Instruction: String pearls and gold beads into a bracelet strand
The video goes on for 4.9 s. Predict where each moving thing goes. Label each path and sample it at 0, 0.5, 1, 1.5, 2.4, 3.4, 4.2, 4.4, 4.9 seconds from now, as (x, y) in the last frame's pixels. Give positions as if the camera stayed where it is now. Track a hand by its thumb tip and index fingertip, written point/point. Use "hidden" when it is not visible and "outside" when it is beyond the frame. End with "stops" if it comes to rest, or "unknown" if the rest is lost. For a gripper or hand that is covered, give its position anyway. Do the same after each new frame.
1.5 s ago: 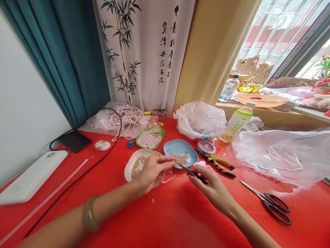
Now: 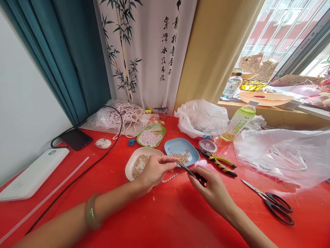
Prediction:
pearl and gold bead strand: (168, 179) (169, 179) (171, 178) (172, 179) (175, 182) (172, 172) (171, 171) (172, 170) (173, 169)
small black-handled pliers: (192, 173) (193, 174) (197, 174) (206, 183) (207, 193) stops
yellow and black pliers: (216, 160) (216, 160) (216, 160) (216, 160) (216, 160) (215, 157) (231, 173) (224, 173) (211, 177)
left hand: (179, 164)/(180, 160) (180, 166)/(180, 162) (178, 168)/(181, 157) (182, 172)/(181, 165) (185, 174)/(182, 174) (178, 164)/(179, 164) (176, 158)/(176, 162) (177, 159)/(177, 163) (178, 160)/(179, 158)
right hand: (192, 175)/(187, 178) (194, 176)/(191, 181) (196, 176)/(193, 182) (208, 187)/(205, 184) (189, 168)/(187, 174) (211, 160)/(215, 156) (239, 172)/(230, 179) (235, 181)/(221, 181) (218, 197)/(205, 182)

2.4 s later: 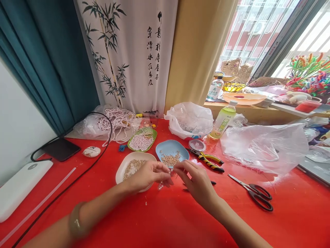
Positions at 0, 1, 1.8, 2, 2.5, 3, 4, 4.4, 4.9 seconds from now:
pearl and gold bead strand: (164, 183) (161, 174) (160, 173) (161, 172) (161, 171) (162, 176) (166, 188) (166, 190) (161, 189)
yellow and black pliers: (205, 158) (203, 155) (215, 168) (209, 169) (197, 175) (192, 174) (192, 179) (191, 178) (190, 176)
left hand: (173, 174)/(171, 175) (167, 165)/(168, 165) (164, 159)/(165, 163) (165, 161)/(166, 164) (165, 161)/(167, 159) (170, 170)/(173, 168) (170, 178)/(176, 179) (172, 175)/(174, 175) (172, 172)/(177, 176)
right hand: (178, 168)/(176, 174) (199, 158)/(203, 154) (222, 167)/(215, 174) (218, 176)/(207, 177) (205, 193)/(192, 179) (202, 189)/(187, 176) (204, 186)/(192, 179) (204, 186)/(191, 180) (200, 188)/(189, 184)

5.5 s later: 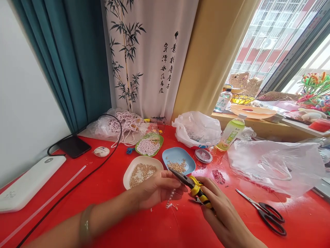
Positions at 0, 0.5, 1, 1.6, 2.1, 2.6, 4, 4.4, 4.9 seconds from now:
pearl and gold bead strand: (171, 198) (169, 198) (172, 199) (170, 197) (168, 195) (165, 187) (169, 192) (174, 194) (170, 192)
yellow and black pliers: (197, 189) (200, 191) (200, 192) (200, 192) (196, 190) hidden (219, 170) stops
left hand: (181, 185)/(185, 182) (183, 192)/(182, 181) (186, 195)/(182, 185) (187, 194)/(182, 186) (184, 191)/(180, 183) (179, 179)/(174, 172) (180, 180)/(180, 179) (177, 182)/(182, 182) (177, 175)/(178, 178)
right hand: (208, 203)/(191, 190) (214, 205)/(196, 192) (213, 201)/(200, 189) (212, 198)/(201, 190) (205, 198)/(198, 197) unknown

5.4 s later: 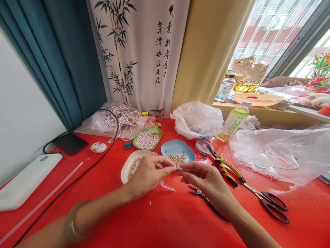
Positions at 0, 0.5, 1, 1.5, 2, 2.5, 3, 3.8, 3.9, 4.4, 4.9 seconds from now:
pearl and gold bead strand: (166, 185) (165, 186) (165, 187) (167, 188) (166, 189) (167, 190) (167, 189) (158, 157) (157, 157) (156, 154) (158, 162)
left hand: (175, 167)/(175, 169) (174, 167)/(175, 169) (175, 169)/(176, 172) (175, 172)/(179, 174) (175, 172)/(181, 174) (176, 175)/(181, 177) (175, 174)/(182, 174) (167, 141)/(167, 141) (166, 139)/(167, 138) (163, 137)/(164, 136) (168, 145)/(168, 144)
right hand: (182, 174)/(180, 169) (181, 173)/(179, 175) (184, 173)/(180, 179) (179, 174)/(181, 182) (178, 174)/(180, 182) (181, 178)/(182, 182) (179, 174)/(178, 181) (175, 181)/(170, 180) (170, 185)/(166, 180) (167, 181)/(167, 185) (185, 177)/(181, 177)

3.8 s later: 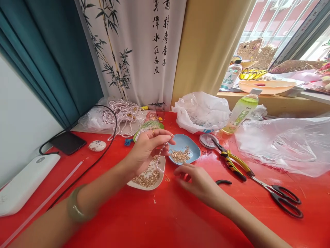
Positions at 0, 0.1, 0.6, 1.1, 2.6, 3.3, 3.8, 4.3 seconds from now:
pearl and gold bead strand: (160, 156) (159, 155) (158, 152) (160, 160) (177, 185) (176, 189) (178, 188) (180, 189)
left hand: (170, 137)/(171, 137) (169, 135)/(170, 134) (165, 132)/(166, 131) (171, 141)/(171, 141) (190, 172)/(190, 172) (191, 173)/(192, 175) (191, 173)/(192, 173) (193, 175)/(194, 176)
right hand: (180, 179)/(175, 178) (175, 183)/(170, 177) (171, 178)/(171, 183) (191, 174)/(186, 174) (201, 171)/(201, 173) (202, 174)/(204, 173) (202, 171)/(204, 172) (199, 172)/(202, 172)

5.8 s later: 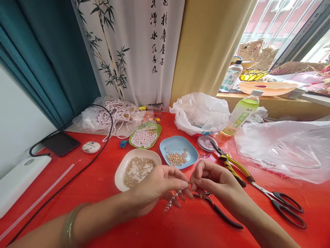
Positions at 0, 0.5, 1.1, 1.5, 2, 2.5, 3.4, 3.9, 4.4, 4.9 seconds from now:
left hand: (188, 185)/(187, 185) (189, 184)/(186, 184) (189, 182)/(186, 178) (186, 178)/(186, 171) (185, 176)/(184, 175) (186, 176)/(185, 174) (187, 177)/(184, 175) (186, 176)/(186, 177) (188, 179)/(188, 180) (192, 184)/(188, 181)
right hand: (193, 178)/(200, 183) (193, 179)/(199, 182) (191, 181)/(198, 182) (189, 182)/(198, 183) (191, 179)/(189, 178) (195, 176)/(192, 182) (190, 177)/(190, 183) (190, 180)/(186, 181) (197, 179)/(192, 185) (195, 178)/(190, 183)

